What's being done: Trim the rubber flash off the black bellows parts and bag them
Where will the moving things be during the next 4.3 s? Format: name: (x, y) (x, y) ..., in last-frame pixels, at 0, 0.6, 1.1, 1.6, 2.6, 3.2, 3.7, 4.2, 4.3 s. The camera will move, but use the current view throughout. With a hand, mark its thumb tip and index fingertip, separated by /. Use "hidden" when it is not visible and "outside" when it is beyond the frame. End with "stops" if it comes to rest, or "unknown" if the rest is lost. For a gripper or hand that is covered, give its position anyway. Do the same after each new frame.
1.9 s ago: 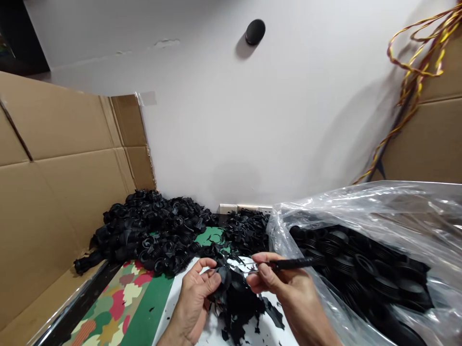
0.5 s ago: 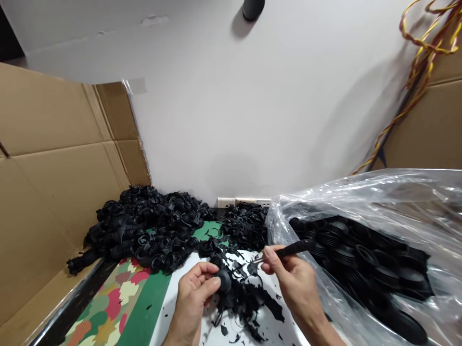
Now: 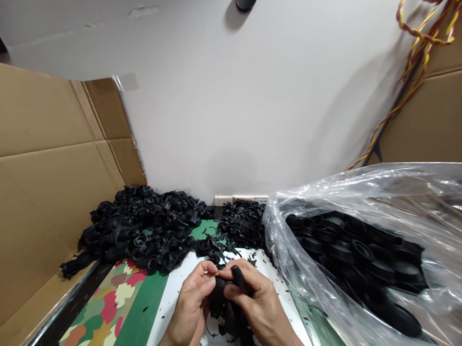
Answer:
black-handled trimming knife: (240, 279) (242, 275) (258, 256) (262, 263) (274, 253) (228, 310) (247, 267) (228, 316) (229, 318)
black rubber bellows part: (219, 289) (225, 292) (221, 283) (211, 271) (219, 291) (217, 286) (223, 306) (217, 290) (217, 291)
left hand: (218, 276)/(218, 273) (228, 288)/(225, 284) (225, 284)/(222, 273) (210, 270)/(205, 255) (216, 281)/(220, 282) (213, 277)/(212, 273) (220, 285)/(220, 287) (216, 278)/(213, 279) (217, 280)/(214, 279)
right hand: (228, 284)/(222, 283) (234, 270)/(237, 291) (247, 251)/(250, 265) (243, 258)/(239, 253) (260, 246)/(262, 258) (234, 283)/(223, 288) (256, 265)/(248, 268) (232, 289)/(219, 291) (233, 290)/(222, 295)

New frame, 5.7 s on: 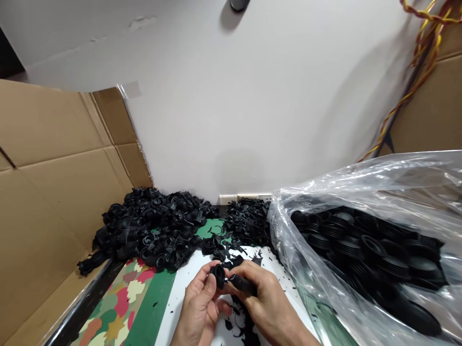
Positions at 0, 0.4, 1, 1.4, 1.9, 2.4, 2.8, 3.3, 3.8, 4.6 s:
black-handled trimming knife: (242, 284) (240, 288) (262, 262) (263, 263) (246, 279) (254, 268) (261, 265) (262, 268) (261, 270) (263, 266)
black rubber bellows part: (218, 277) (223, 278) (210, 270) (215, 276) (227, 281) (231, 281) (235, 283) (234, 280) (238, 277) (239, 283)
left hand: (217, 271)/(217, 264) (228, 284)/(222, 267) (203, 266)/(212, 256) (210, 272)/(217, 265) (219, 273)/(224, 285) (228, 275)/(220, 276) (227, 282)/(234, 285) (226, 284)/(236, 289) (230, 285)/(240, 302) (227, 279)/(235, 294)
right hand: (237, 283)/(228, 288) (239, 291)/(236, 299) (258, 261)/(258, 271) (261, 263)/(249, 261) (235, 274)/(233, 285) (232, 273)/(233, 272) (235, 272)/(236, 268) (235, 274)/(237, 268) (239, 275)/(239, 272) (237, 270)/(240, 269)

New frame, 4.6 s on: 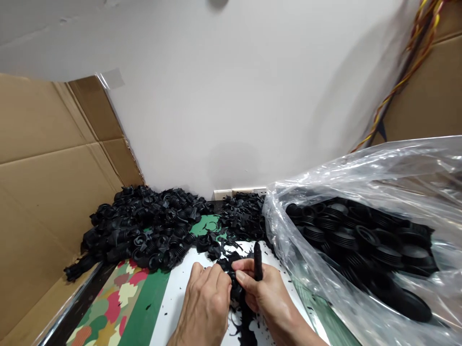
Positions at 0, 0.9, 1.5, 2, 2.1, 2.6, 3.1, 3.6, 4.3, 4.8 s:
left hand: (221, 279)/(229, 294) (210, 262)/(207, 282) (224, 274)/(223, 278) (228, 278)/(230, 289) (228, 278)/(231, 288) (230, 277)/(231, 282) (229, 277)/(230, 282) (232, 277)/(233, 279) (224, 268)/(217, 273) (222, 269)/(217, 274)
right hand: (231, 270)/(235, 267) (231, 270)/(236, 271) (232, 266)/(235, 270) (235, 270)/(234, 269) (235, 270)/(234, 270) (232, 265)/(235, 268) (231, 267)/(235, 268) (232, 264)/(235, 267) (228, 263)/(230, 275) (229, 264)/(228, 275)

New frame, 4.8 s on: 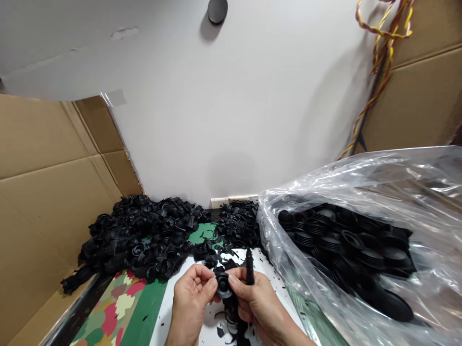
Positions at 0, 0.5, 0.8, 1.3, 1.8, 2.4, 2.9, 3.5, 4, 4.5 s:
black-handled trimming knife: (250, 268) (250, 270) (249, 271) (253, 273) (253, 267) (255, 265) (246, 277) (248, 274) stops
left hand: (218, 276)/(214, 281) (204, 267)/(208, 287) (202, 269)/(213, 273) (223, 292)/(223, 271) (226, 291)/(221, 273) (214, 291)/(214, 262) (226, 293)/(220, 272) (223, 293)/(217, 273) stops
right hand: (224, 271)/(225, 282) (225, 272)/(227, 281) (222, 274)/(228, 282) (231, 269)/(228, 278) (229, 270)/(238, 289) (232, 274)/(243, 290) (220, 279)/(229, 291) (224, 279)/(233, 289) stops

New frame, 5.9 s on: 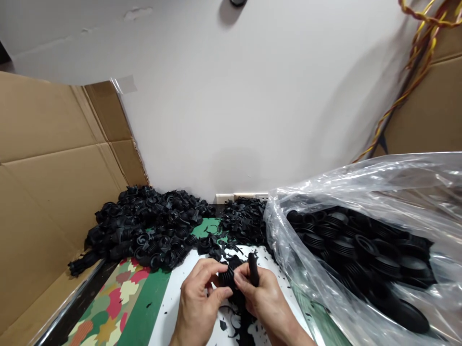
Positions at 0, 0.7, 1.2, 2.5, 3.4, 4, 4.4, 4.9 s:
black-handled trimming knife: (253, 271) (257, 266) (255, 266) (348, 230) (254, 262) (271, 246) (274, 266) (266, 271)
black rubber bellows part: hidden hidden hidden hidden (226, 265) (223, 274) (222, 278) (222, 279)
left hand: (226, 289)/(230, 271) (227, 285)/(224, 269) (226, 279)/(221, 269) (221, 262)/(229, 262) (227, 270)/(227, 257) (229, 281)/(221, 267) (227, 287)/(222, 270) (228, 287)/(222, 272)
right hand: (228, 272)/(238, 284) (233, 267)/(244, 285) (233, 266)/(242, 281) (345, 230)/(335, 221) (232, 262)/(232, 256) (253, 246)/(249, 245) (241, 266)/(247, 271) (235, 272)/(234, 267)

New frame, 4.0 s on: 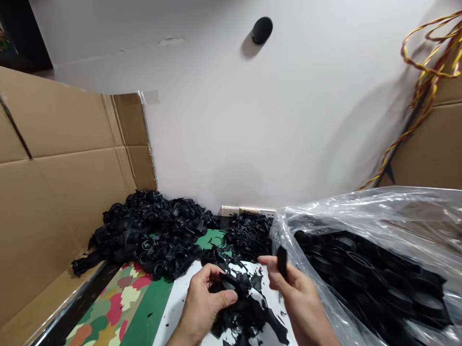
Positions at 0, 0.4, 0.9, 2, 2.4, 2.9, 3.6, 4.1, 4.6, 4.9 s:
black-handled trimming knife: (282, 263) (287, 284) (277, 288) (290, 259) (254, 280) (251, 271) (271, 261) (270, 273) (243, 283) (245, 285)
black rubber bellows part: (231, 286) (229, 291) (229, 292) (228, 287) (232, 284) (233, 295) (236, 285) (218, 276) (221, 284) (229, 286)
left hand: (237, 295)/(229, 279) (234, 302)/(229, 283) (235, 302)/(229, 285) (229, 287)/(226, 273) (236, 291)/(232, 272) (238, 297)/(242, 300) (240, 297)/(237, 276) (216, 259)/(217, 282) (221, 262)/(227, 286) (231, 271)/(233, 293)
right hand: (264, 261)/(258, 259) (254, 280)/(258, 286) (246, 285)/(243, 281) (272, 260)/(267, 259) (242, 283)/(238, 285) (244, 279)/(246, 287) (256, 263)/(254, 269) (250, 270)/(247, 272) (231, 289)/(224, 283) (238, 285)/(243, 298)

